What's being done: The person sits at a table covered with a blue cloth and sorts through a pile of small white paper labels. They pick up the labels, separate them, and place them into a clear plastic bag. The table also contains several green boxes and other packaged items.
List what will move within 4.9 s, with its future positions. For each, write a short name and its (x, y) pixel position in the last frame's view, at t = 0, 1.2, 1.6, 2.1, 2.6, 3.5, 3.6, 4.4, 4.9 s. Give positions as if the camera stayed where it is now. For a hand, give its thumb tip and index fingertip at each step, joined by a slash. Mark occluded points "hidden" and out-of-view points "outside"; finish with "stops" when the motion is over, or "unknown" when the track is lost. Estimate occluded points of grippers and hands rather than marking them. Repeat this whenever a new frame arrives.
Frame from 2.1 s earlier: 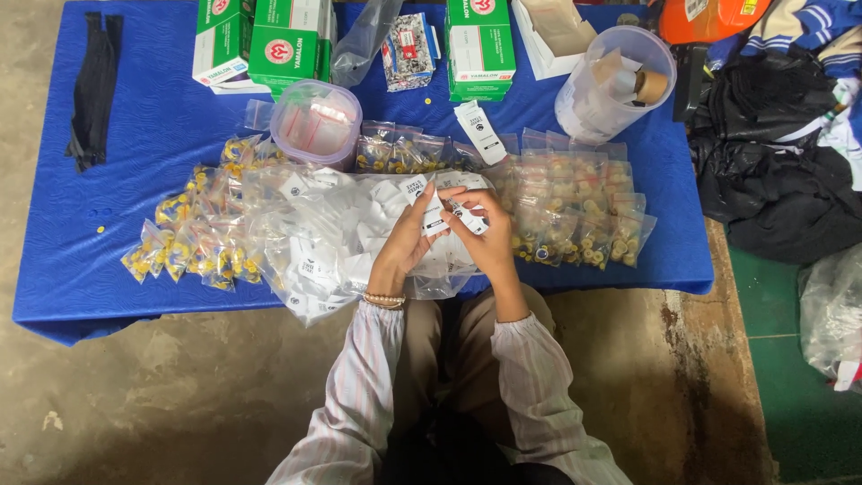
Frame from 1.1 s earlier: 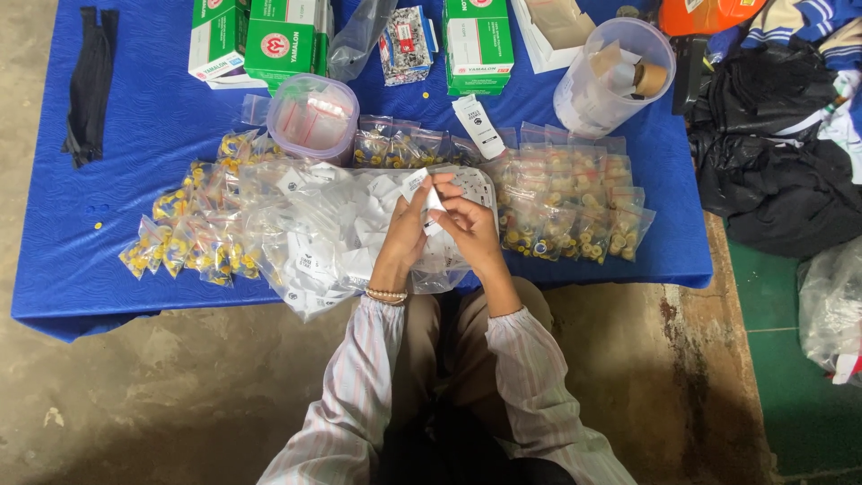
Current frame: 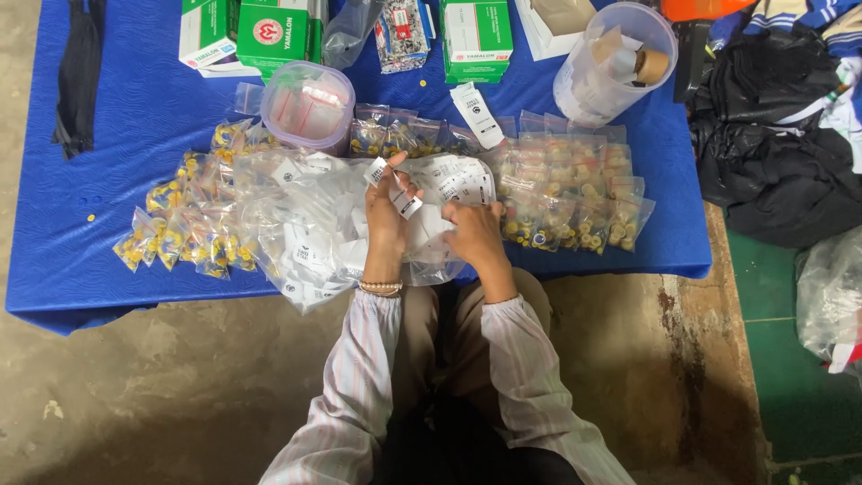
stack of white paper labels: (395, 190) (421, 185) (425, 195) (417, 192) (436, 220) (413, 203) (407, 204) (410, 202) (424, 197)
white paper label: hidden (466, 206) (431, 173) (443, 179) (439, 223) hidden hidden hidden hidden
left hand: (386, 171)/(403, 156) (437, 176)/(440, 183) (444, 169)/(444, 181) (442, 183)/(437, 189) (437, 164)/(449, 196) (409, 166)/(423, 193) (397, 164)/(414, 188) (410, 170)/(428, 185) (439, 189)/(425, 194)
right hand: (442, 236)/(448, 227) (462, 205)/(445, 181) (444, 204)/(451, 190) (457, 196)/(463, 183) (443, 202)/(447, 184) (450, 215)/(455, 181) (459, 218)/(458, 201) (461, 188)/(469, 182) (453, 191)/(461, 184)

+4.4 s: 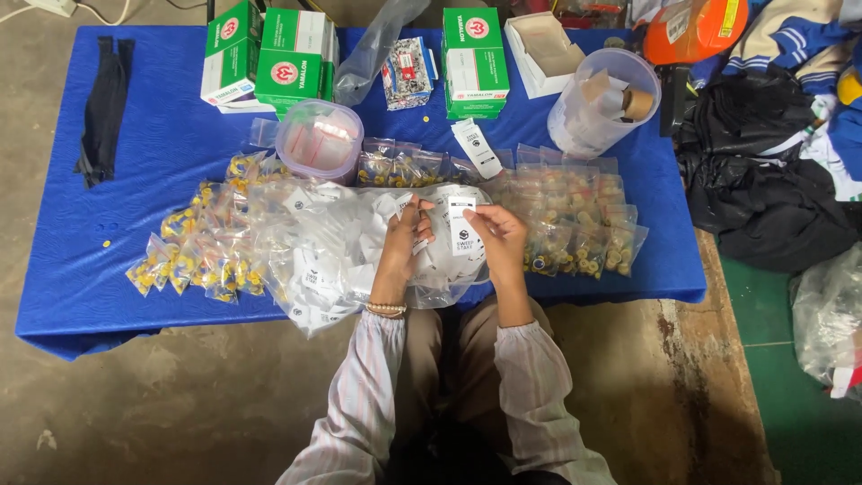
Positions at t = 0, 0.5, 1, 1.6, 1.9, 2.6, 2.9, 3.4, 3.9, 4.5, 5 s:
stack of white paper labels: (415, 226) (428, 222) (435, 230) (435, 240) (436, 231) (421, 215) stops
white paper label: (462, 226) (455, 226) (454, 244) hidden hidden hidden hidden hidden hidden hidden hidden
white paper label: hidden hidden hidden hidden hidden hidden hidden (479, 239) (463, 218) (466, 216) (459, 208)
left hand: (416, 196)/(432, 210) (443, 214)/(429, 220) (431, 193)/(463, 223) (432, 195)/(451, 218) (450, 218)/(445, 228) (429, 202)/(444, 210) (416, 197)/(436, 206) (407, 198)/(430, 206) (456, 225)/(451, 218) (444, 214)/(452, 203) (449, 213)/(442, 220)
right hand: (464, 213)/(471, 208) (457, 216)/(464, 210) (465, 229)/(473, 221) (430, 274)/(444, 199) (427, 274)/(443, 191) (442, 246)/(457, 214) (453, 258)/(446, 236) (464, 232)/(464, 223) (481, 209)/(485, 198) (464, 223)/(478, 196) (477, 214)/(479, 207)

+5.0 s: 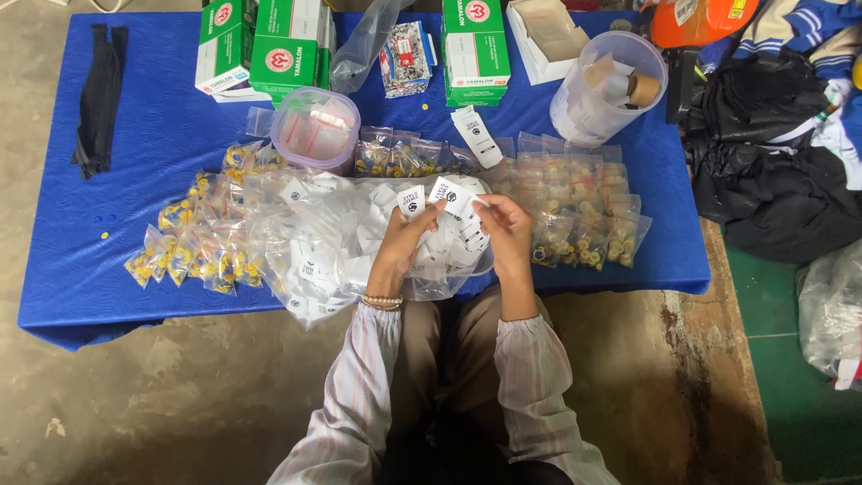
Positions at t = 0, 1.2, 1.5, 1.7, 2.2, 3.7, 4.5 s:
stack of white paper labels: (414, 207) (393, 209) (394, 211) (394, 212) (397, 215) (439, 221) (433, 225)
left hand: (446, 204)/(439, 210) (388, 190)/(408, 175) (387, 192)/(408, 177) (389, 193)/(410, 179) (392, 194)/(413, 181) (452, 209)/(452, 224) (444, 211)/(447, 230)
right hand: (475, 205)/(477, 197) (450, 236)/(442, 234) (454, 236)/(449, 229) (451, 240)/(450, 236) (468, 224)/(466, 214) (467, 205)/(474, 202) (421, 266)/(452, 175)

